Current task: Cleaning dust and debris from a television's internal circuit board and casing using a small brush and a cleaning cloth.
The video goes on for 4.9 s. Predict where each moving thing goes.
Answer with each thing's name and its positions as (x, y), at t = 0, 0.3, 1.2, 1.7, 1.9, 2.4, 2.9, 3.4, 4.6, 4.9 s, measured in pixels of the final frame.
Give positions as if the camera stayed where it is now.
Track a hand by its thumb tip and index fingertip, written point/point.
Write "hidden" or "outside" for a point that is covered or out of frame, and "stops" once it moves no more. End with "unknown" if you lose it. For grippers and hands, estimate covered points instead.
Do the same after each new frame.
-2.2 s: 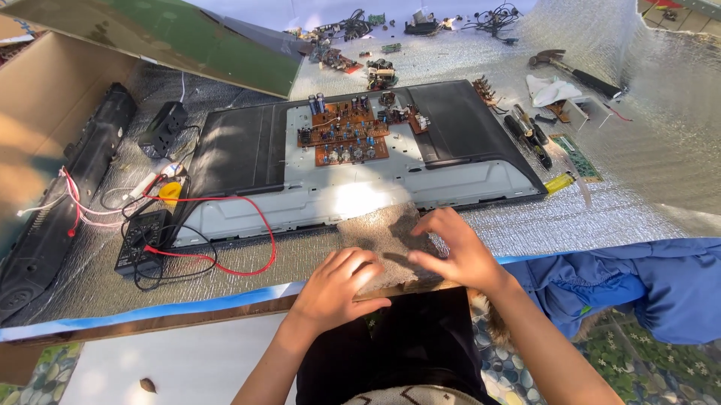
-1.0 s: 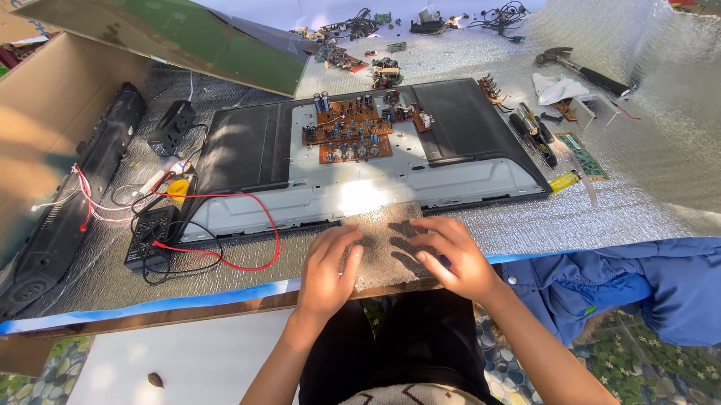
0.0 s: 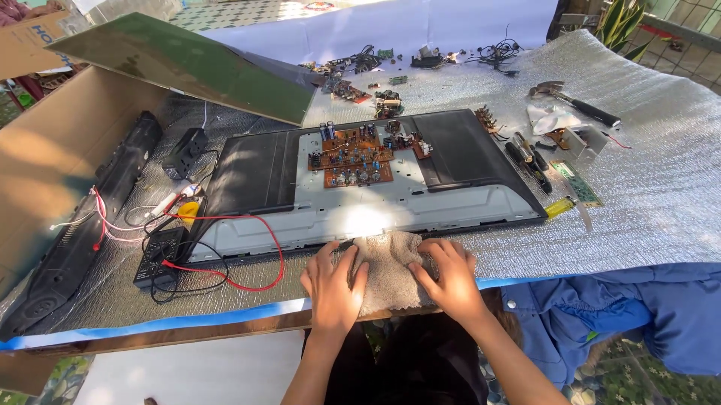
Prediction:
grey-beige cleaning cloth: (390, 271) (388, 277) (388, 252) (387, 193) (386, 183) (373, 182) (372, 179) (368, 180) (360, 169) (363, 171)
left hand: (366, 266)/(355, 254) (359, 276)/(337, 247) (335, 235)/(340, 231) (361, 155)/(349, 125) (377, 161)/(372, 161) (367, 170)/(363, 164) (362, 166)/(357, 164) (350, 157)/(347, 158) (358, 161)/(358, 165) (357, 164)/(359, 159)
right hand: (413, 265)/(417, 254) (421, 280)/(433, 267) (431, 248)/(430, 264) (374, 179)/(397, 188) (383, 177)/(390, 182) (378, 172)/(379, 171) (380, 170)/(378, 172) (388, 169)/(378, 171) (382, 177)/(379, 166) (381, 174)/(378, 164)

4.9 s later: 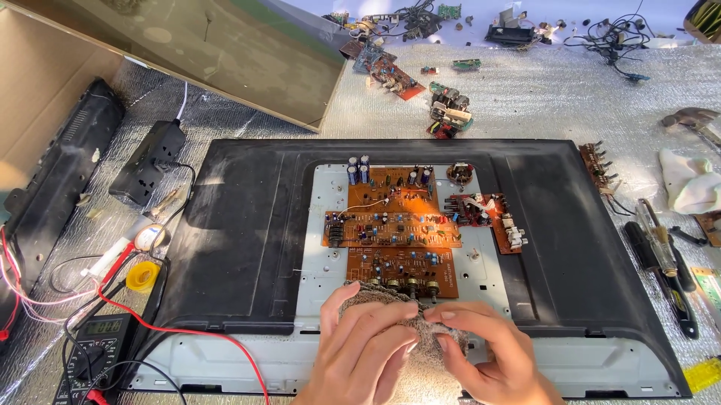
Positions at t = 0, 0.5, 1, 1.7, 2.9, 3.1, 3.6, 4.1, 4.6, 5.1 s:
grey-beige cleaning cloth: (417, 343) (432, 358) (424, 367) (409, 375) (424, 345) (428, 345) (426, 352) (381, 370) (372, 367) (380, 367)
left hand: (410, 340)/(414, 335) (433, 386)/(422, 360) (421, 348)/(420, 351) (388, 338)/(400, 341) (404, 354)/(412, 352) (402, 351)/(413, 349) (338, 313)/(343, 308) (335, 293)/(346, 298) (329, 295)/(340, 297) (324, 291)/(334, 290)
right hand: (446, 340)/(443, 319) (423, 359)/(420, 321) (428, 343)/(426, 335) (438, 369)/(426, 373) (458, 381)/(450, 356) (468, 375)/(464, 353) (456, 379)/(467, 359) outside outside outside

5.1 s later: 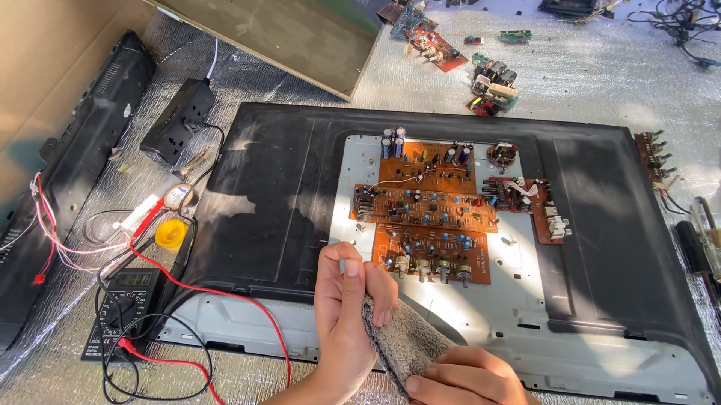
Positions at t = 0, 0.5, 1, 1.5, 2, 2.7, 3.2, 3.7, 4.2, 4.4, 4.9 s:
left hand: (354, 265)/(365, 265) (354, 264)/(365, 262) (357, 267)/(367, 264) (366, 276)/(370, 276) (375, 287)/(380, 284) (371, 288)/(375, 287) (375, 290)/(377, 288) (369, 287)/(372, 286) (357, 287)/(362, 284) stops
right hand: (414, 403)/(410, 388) (429, 397)/(423, 373) (431, 398)/(417, 367) (427, 393)/(409, 363) outside/(406, 377) (430, 371)/(427, 358) (428, 350)/(436, 347) (428, 345)/(429, 335) (428, 347)/(442, 349) (428, 350)/(436, 330) (420, 361)/(428, 347)

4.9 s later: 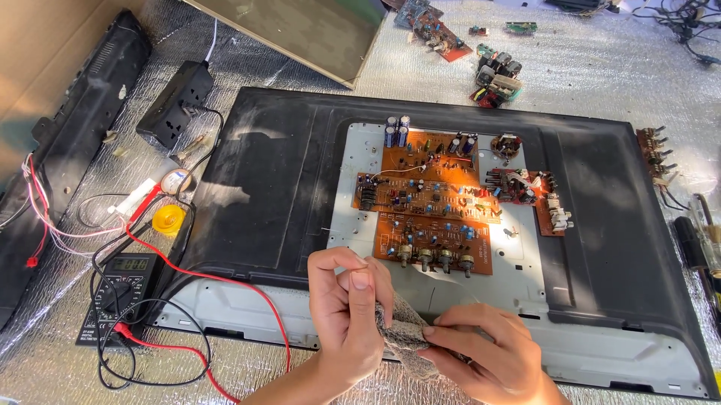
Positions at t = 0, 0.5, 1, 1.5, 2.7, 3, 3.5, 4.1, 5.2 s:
grey-beige cleaning cloth: (410, 339) (409, 342) (415, 348) (415, 349) (418, 358) (420, 361) (420, 360) (416, 353) (415, 350)
left hand: (361, 276)/(367, 272) (359, 273)/(364, 272) (382, 283)/(387, 279) (388, 289)/(390, 285) (395, 292)/(395, 289) (400, 299)/(402, 293) (396, 293)/(398, 289) (385, 282)/(387, 281) (387, 281)/(389, 277)
right hand: (421, 351)/(429, 337) (431, 369)/(424, 334) (432, 344)/(422, 333) (432, 347)/(421, 329) (430, 350)/(429, 348) (426, 347)/(431, 346) (432, 353)/(442, 355) (422, 364)/(436, 353) (432, 338)/(430, 338)

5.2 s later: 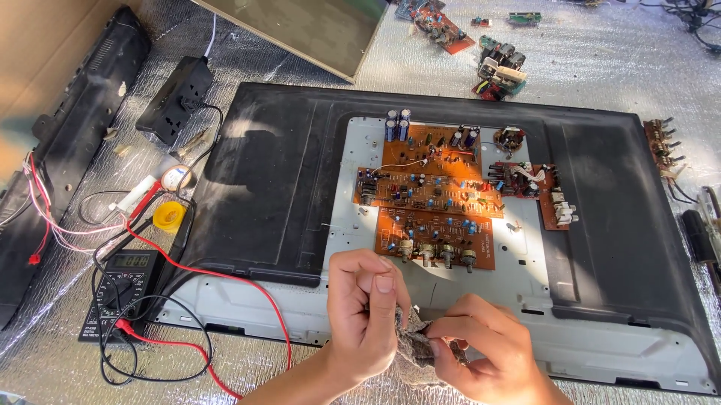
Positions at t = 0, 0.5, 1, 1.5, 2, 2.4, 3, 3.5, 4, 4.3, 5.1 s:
grey-beige cleaning cloth: (415, 350) (412, 348) (415, 351) (412, 345) (411, 344) (418, 343) (410, 330) (408, 327) (405, 319) (431, 347) (431, 317)
left hand: (385, 279)/(387, 276) (387, 281)/(390, 275) (394, 279)/(396, 273) (379, 264)/(384, 260) (380, 259)/(384, 259) (382, 258)/(384, 257) (371, 236)/(380, 231) (355, 245)/(352, 240) unknown
right hand: (432, 337)/(430, 337) (420, 344)/(427, 342) (427, 348)/(437, 349) (420, 350)/(432, 343) (430, 339)/(428, 342) (404, 362)/(412, 313) (436, 330)/(439, 309) (442, 325)/(443, 308) (439, 319)/(436, 298) (448, 316)/(450, 298) (491, 282)/(493, 278)

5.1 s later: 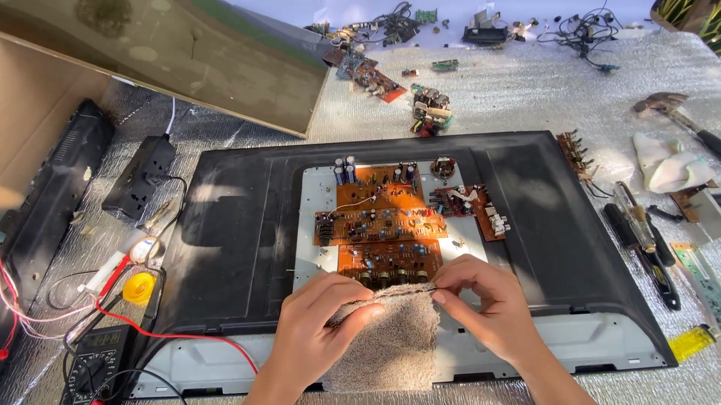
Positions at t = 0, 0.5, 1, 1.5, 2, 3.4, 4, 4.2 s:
grey-beige cleaning cloth: (389, 337) (391, 340) (398, 338) (405, 338) (402, 340) (404, 367) (398, 373) (397, 374)
left hand: (378, 309)/(371, 297) (380, 306)/(369, 302) (383, 307)/(377, 295) (384, 317)/(379, 304) (378, 313)/(373, 307) (411, 340)/(404, 321) stops
right hand: (437, 296)/(438, 292) (448, 290)/(448, 294) (456, 275)/(452, 278) (467, 273)/(460, 276) (425, 310)/(422, 268) (429, 323)/(417, 321) (425, 321)/(420, 322) (426, 319)/(422, 328)

